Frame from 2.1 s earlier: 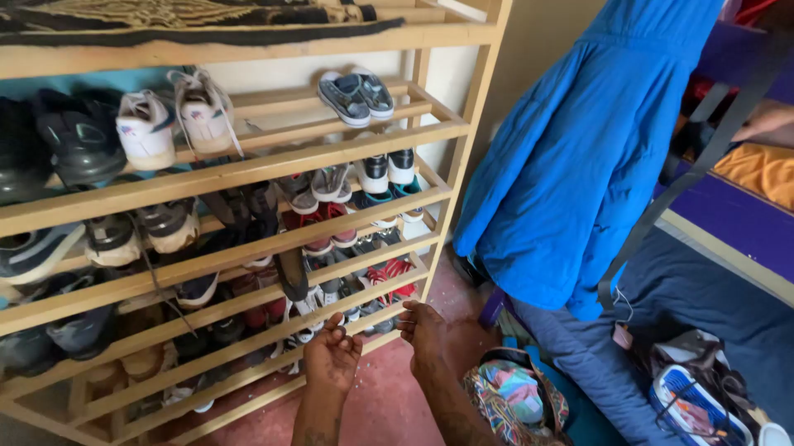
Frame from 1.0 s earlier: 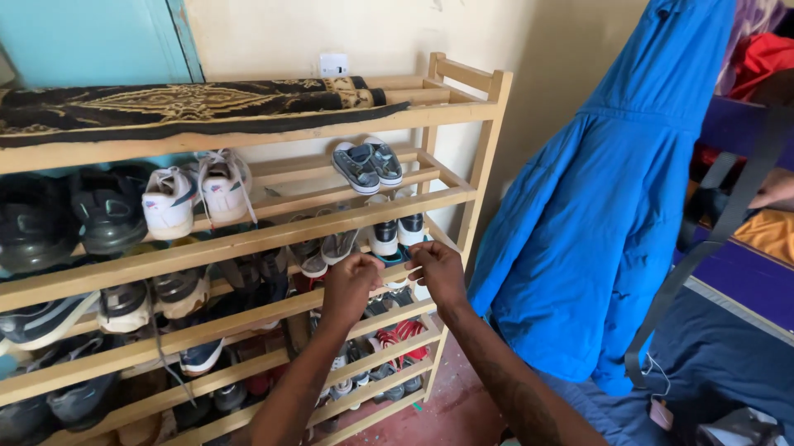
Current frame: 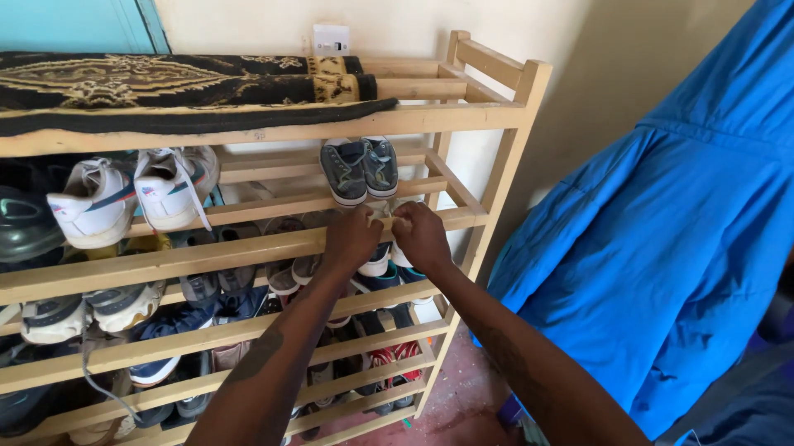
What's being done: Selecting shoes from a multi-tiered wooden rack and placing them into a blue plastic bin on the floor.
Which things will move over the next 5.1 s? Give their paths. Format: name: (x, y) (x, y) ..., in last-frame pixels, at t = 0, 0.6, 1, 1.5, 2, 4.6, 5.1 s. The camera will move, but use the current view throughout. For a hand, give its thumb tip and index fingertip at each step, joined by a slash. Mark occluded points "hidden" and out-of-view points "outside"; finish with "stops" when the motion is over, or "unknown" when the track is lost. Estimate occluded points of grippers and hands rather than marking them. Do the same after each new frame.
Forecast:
left hand: (379, 221)/(371, 214) (366, 203)/(365, 210) (367, 210)/(357, 219) (370, 205)/(359, 215) (373, 203)/(363, 213) (391, 196)/(380, 217) (401, 198)/(387, 216)
right hand: (396, 222)/(398, 214) (385, 176)/(399, 189) (379, 169)/(386, 203) (383, 165)/(386, 193) (393, 156)/(389, 180) unknown

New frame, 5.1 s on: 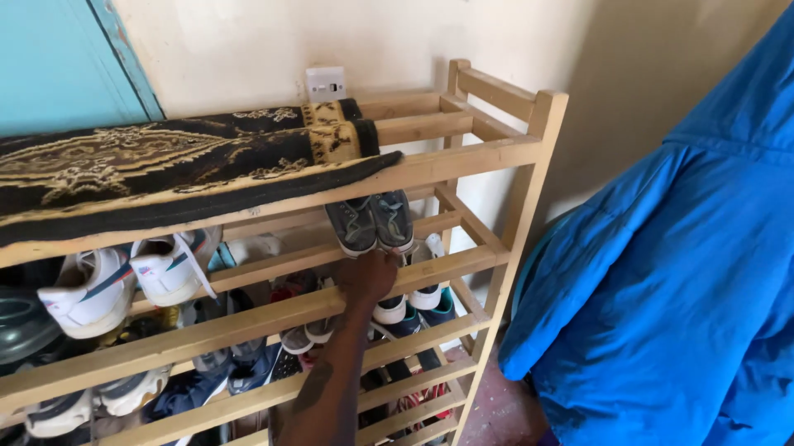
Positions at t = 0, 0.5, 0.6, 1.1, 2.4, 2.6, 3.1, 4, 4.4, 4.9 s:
small blue-grey canvas sneaker with white toe cap: (392, 218) (392, 218) (392, 218) (392, 218) (343, 220) (345, 226) (347, 226) (361, 227) (393, 252) (423, 305)
left hand: (394, 252)/(382, 269) (393, 249)/(383, 266) (391, 244)/(380, 267) (369, 243)/(355, 273) (349, 237)/(353, 257) (354, 241)/(362, 257) (363, 237)/(368, 252) (373, 243)/(382, 256) (400, 280)/(410, 288) (420, 345)/(433, 346)

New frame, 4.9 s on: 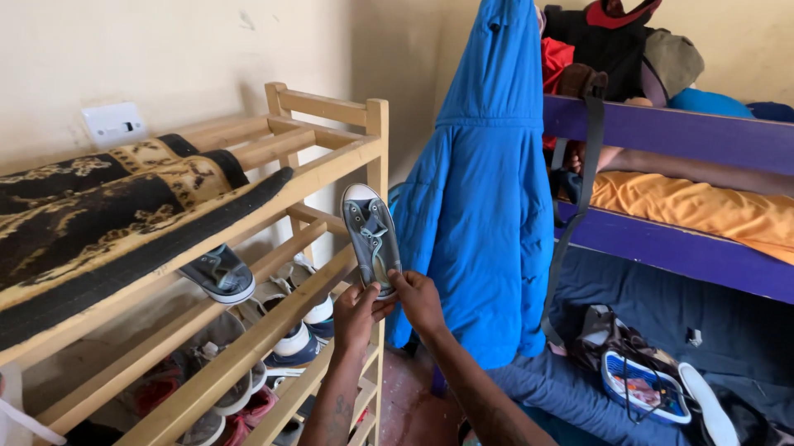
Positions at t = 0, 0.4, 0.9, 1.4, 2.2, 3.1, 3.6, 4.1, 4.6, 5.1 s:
small blue-grey canvas sneaker with white toe cap: (371, 239) (395, 269) (432, 318) (467, 341) (564, 340) (639, 356) (680, 401) outside outside outside
left hand: (374, 284)/(381, 283) (392, 323)/(396, 317) (426, 379)/(429, 369) (461, 396)/(463, 383) (548, 388)/(553, 383) (603, 391)/(612, 393) (627, 423)/(639, 428) outside outside outside
right hand: (392, 271)/(388, 289) (410, 313)/(401, 314) (446, 371)/(437, 367) (479, 390)/(471, 389) (567, 386)/(560, 383) (629, 391)/(621, 389) (650, 436)/(644, 431) outside outside outside

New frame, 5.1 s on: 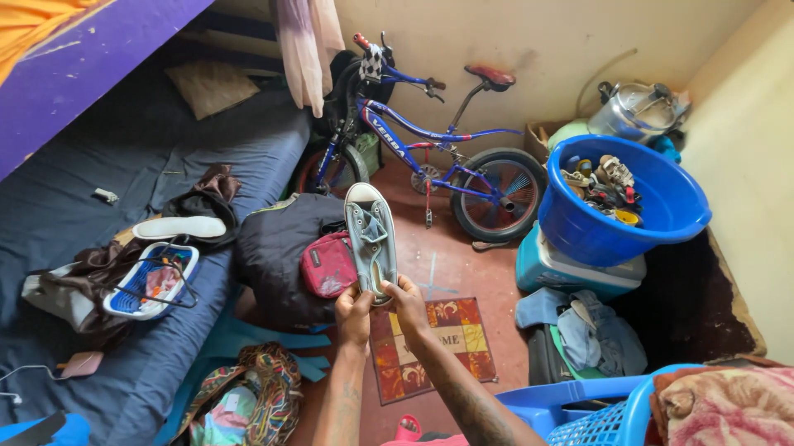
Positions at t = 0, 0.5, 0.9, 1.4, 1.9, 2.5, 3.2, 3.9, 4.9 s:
small blue-grey canvas sneaker with white toe cap: (371, 240) (398, 189) (436, 137) (455, 88) (481, 88) (526, 76) (568, 59) (602, 27) (639, 11)
left hand: (370, 289)/(375, 278) (394, 236)/(399, 226) (424, 180)/(431, 172) (439, 119)/(447, 118) (460, 111)/(466, 113) (504, 102)/(509, 103) (548, 85)/(552, 86) (580, 40)/(584, 44) (611, 21)/(616, 26)
right hand: (386, 280)/(381, 279) (410, 226)/(404, 226) (442, 173)/(436, 173) (455, 119)/(450, 120) (477, 115)/(470, 117) (522, 100)/(515, 101) (567, 80)/(560, 82) (592, 51)/(585, 52) (622, 31)/(618, 31)

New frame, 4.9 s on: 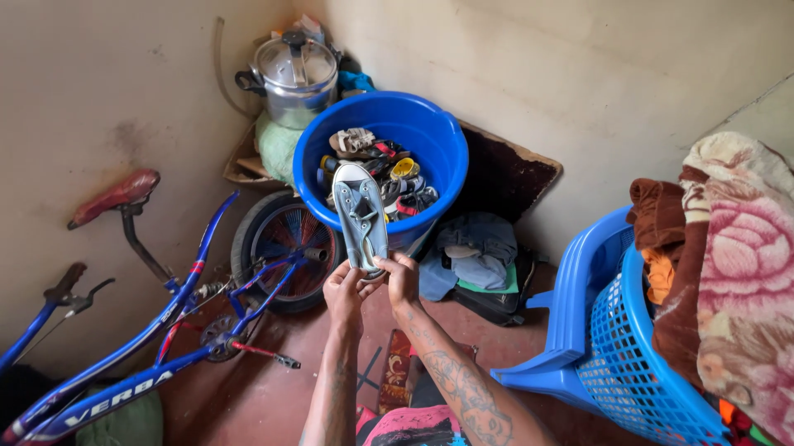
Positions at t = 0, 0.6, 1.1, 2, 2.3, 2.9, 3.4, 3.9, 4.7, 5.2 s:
small blue-grey canvas sneaker with white toe cap: (361, 219) (382, 158) (389, 151) (386, 116) (391, 130) (409, 170) (404, 166) (404, 165) (415, 177) (413, 188)
left hand: (359, 267)/(365, 258) (384, 188)/(390, 182) (391, 173)/(395, 169) (369, 112)/(378, 117) (370, 119)/(376, 126) (398, 150)/(400, 160) (403, 145)/(402, 156) (406, 142)/(405, 154) (410, 158)/(401, 158) (406, 191)/(410, 199)
right hand: (379, 257)/(373, 258) (401, 181)/(395, 182) (407, 165)/(402, 167) (388, 112)/(383, 119) (386, 120)/(380, 130) (413, 166)/(402, 175) (412, 164)/(403, 177) (415, 168)/(415, 165) (410, 162)/(413, 167) (407, 172)/(404, 174)

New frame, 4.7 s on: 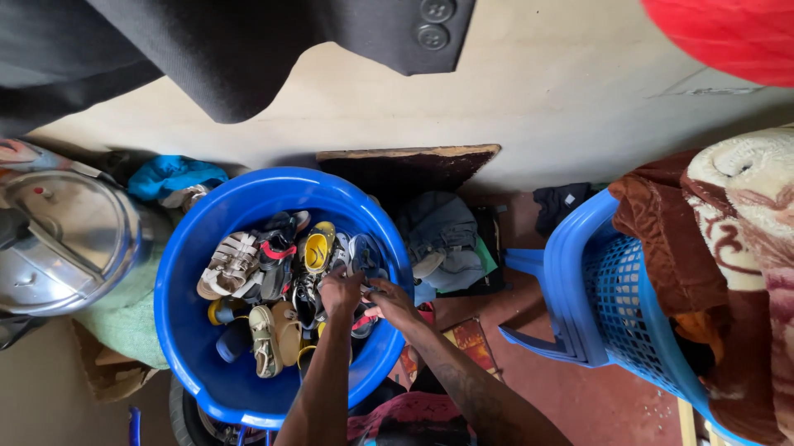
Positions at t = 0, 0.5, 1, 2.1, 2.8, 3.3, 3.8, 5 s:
left hand: (361, 272)/(346, 269) (371, 292)/(378, 292) (359, 289)/(361, 284) (332, 282)/(343, 297) (285, 274)/(293, 266) (293, 271)/(300, 266) (340, 279)/(349, 273) (449, 374)/(460, 363)
right hand: (369, 291)/(370, 279) (370, 298)/(364, 292) (368, 292)/(362, 289) (368, 249)/(364, 251) (370, 233)/(359, 236) (388, 261)/(383, 260) (445, 287)/(431, 294) (605, 434)/outside

